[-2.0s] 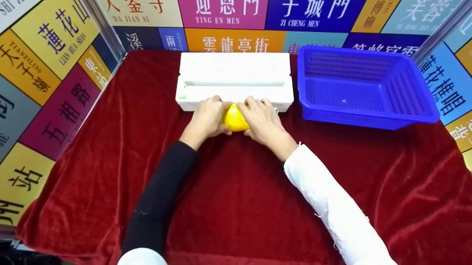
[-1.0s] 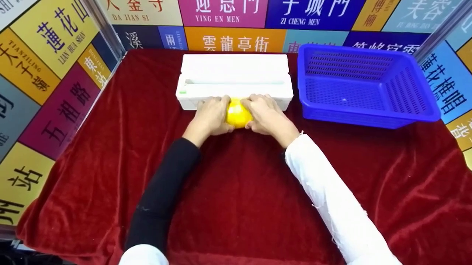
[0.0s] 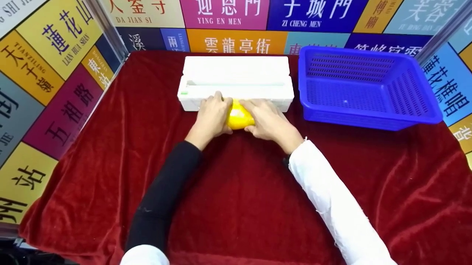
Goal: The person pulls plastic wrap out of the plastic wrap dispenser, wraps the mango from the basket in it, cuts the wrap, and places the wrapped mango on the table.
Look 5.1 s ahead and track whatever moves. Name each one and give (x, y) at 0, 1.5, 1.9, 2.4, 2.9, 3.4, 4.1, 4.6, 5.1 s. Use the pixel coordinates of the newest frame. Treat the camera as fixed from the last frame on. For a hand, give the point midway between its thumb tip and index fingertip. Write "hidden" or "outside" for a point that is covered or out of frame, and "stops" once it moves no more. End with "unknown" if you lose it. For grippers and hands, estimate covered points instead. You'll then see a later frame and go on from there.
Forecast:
left hand: (235, 116) (239, 112) (239, 112) (237, 112) (237, 108) (236, 107) (237, 107) (238, 112) (236, 106)

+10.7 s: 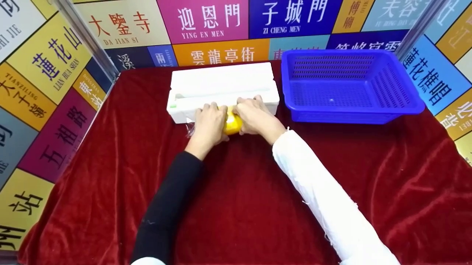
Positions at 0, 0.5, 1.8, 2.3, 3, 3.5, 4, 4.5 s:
left hand: (231, 124) (230, 121) (231, 117) (228, 118) (225, 116) (226, 114) (228, 119) (227, 118)
right hand: (243, 123) (237, 117) stops

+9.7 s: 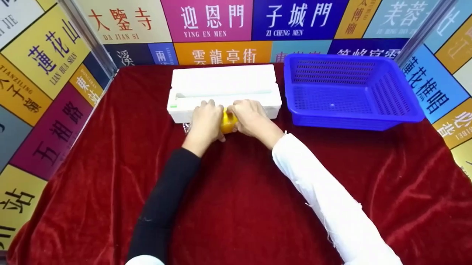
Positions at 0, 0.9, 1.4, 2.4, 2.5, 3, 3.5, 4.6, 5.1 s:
clear plastic wrap sheet: (227, 119) (227, 120) (223, 121) (225, 123) (225, 122) (224, 122) (224, 122) (221, 123) (217, 126)
left hand: (226, 123) (225, 121) (226, 121) (225, 124) (225, 125) (223, 126) (224, 126) (215, 108) (193, 102)
right hand: (236, 118) (235, 117) (239, 120) (238, 123) (237, 123) (237, 126) (237, 126) (232, 120) (198, 94)

